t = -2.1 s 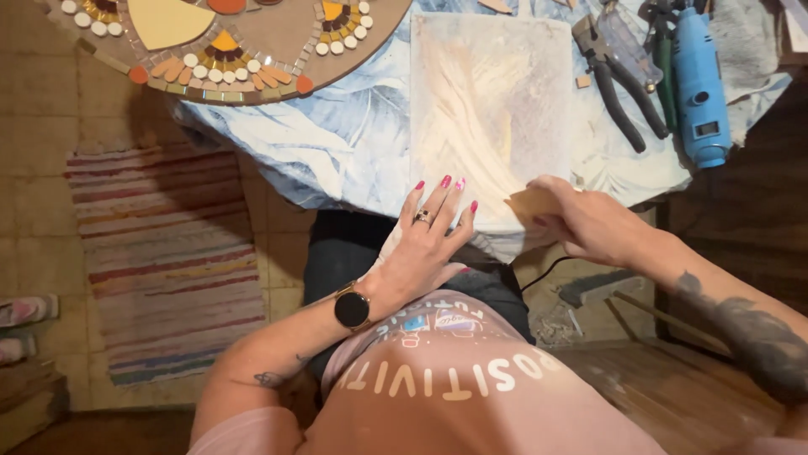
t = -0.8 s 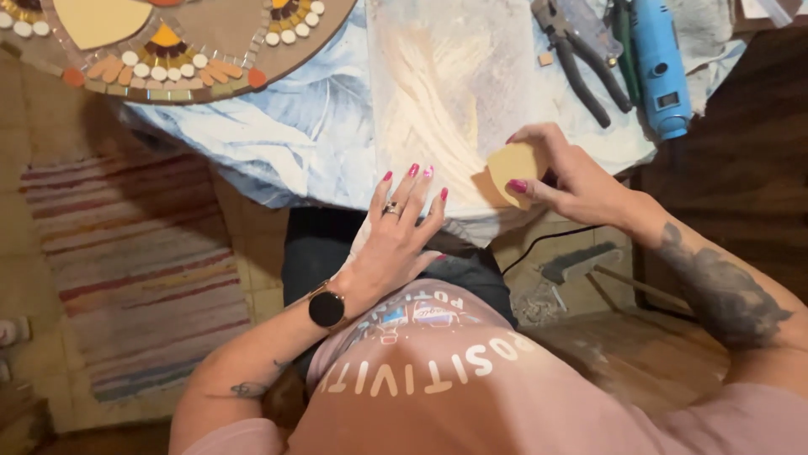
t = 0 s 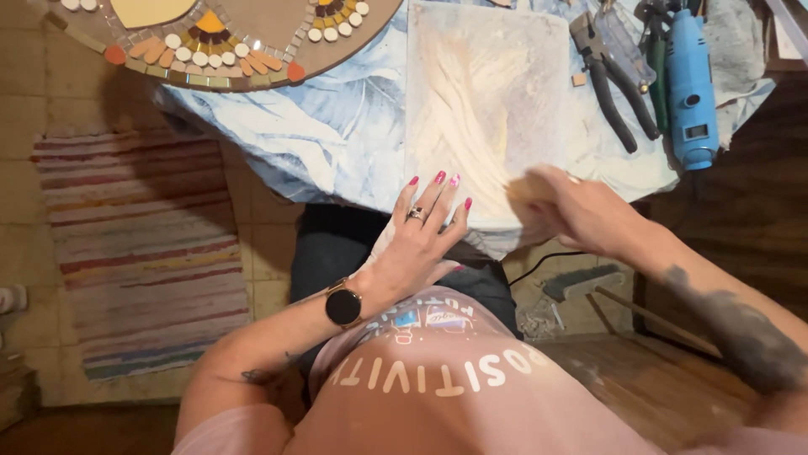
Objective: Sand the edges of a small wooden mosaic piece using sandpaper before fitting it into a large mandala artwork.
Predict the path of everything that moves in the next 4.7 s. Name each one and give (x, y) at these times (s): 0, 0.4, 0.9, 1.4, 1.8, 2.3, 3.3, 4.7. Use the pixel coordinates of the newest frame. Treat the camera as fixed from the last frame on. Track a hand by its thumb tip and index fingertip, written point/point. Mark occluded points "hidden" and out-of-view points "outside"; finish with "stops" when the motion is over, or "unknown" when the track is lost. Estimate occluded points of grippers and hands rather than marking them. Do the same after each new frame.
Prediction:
pale yellow petal-shaped mosaic piece: (530, 193) (437, 66) (494, 169) (510, 183) (439, 76) (565, 199) (435, 79) (520, 163)
right hand: (543, 209)/(528, 165) (437, 99)/(441, 56) (492, 186)/(493, 149) (521, 201)/(508, 158) (457, 108)/(446, 61) (586, 214)/(576, 176) (446, 102)/(445, 72) (517, 181)/(528, 134)

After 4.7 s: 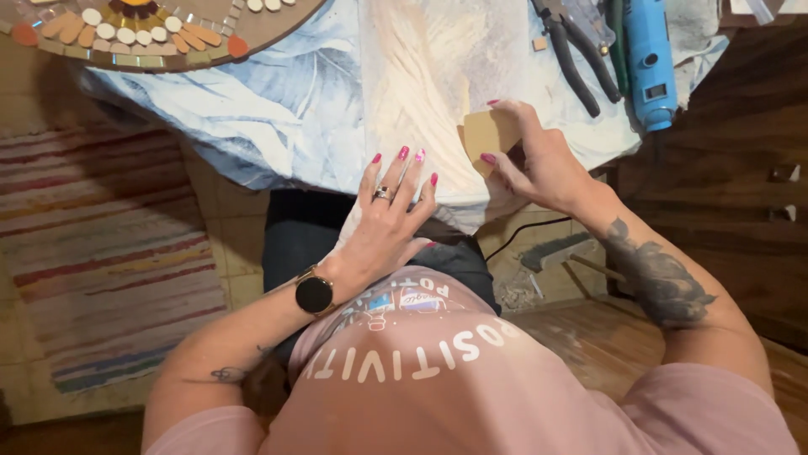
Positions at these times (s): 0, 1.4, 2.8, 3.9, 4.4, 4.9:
pale yellow petal-shaped mosaic piece: (489, 136) (472, 148) (478, 131) (433, 88) (526, 144) (500, 156)
left hand: (422, 241)/(434, 183) (417, 205)/(433, 189) (412, 201)/(423, 181) (434, 239)/(452, 188) (427, 241)/(448, 184) (438, 237)/(444, 180)
right hand: (486, 156)/(494, 106) (465, 177)/(466, 135) (480, 152)/(472, 104) (447, 118)/(440, 71) (527, 159)/(533, 106) (502, 166)/(504, 121)

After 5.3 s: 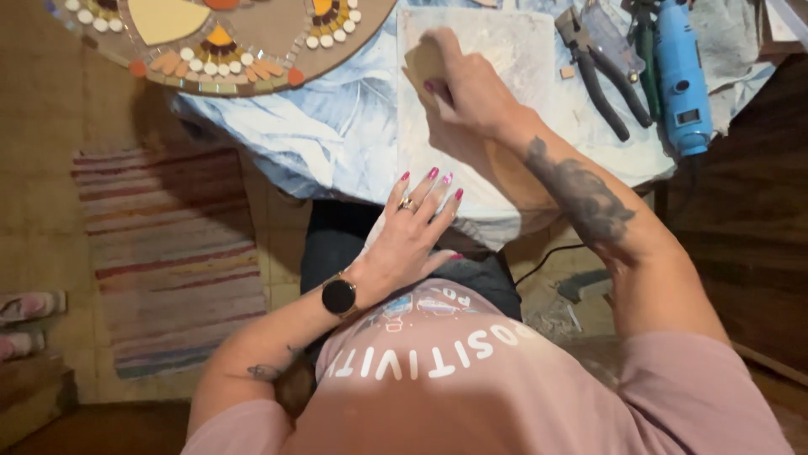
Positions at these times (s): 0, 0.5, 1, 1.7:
pale yellow petal-shaped mosaic piece: (425, 64) (470, 146) (510, 183) (536, 195)
right hand: (438, 92)/(433, 44) (475, 158)/(468, 123) (515, 199)/(507, 165) (556, 204)/(539, 172)

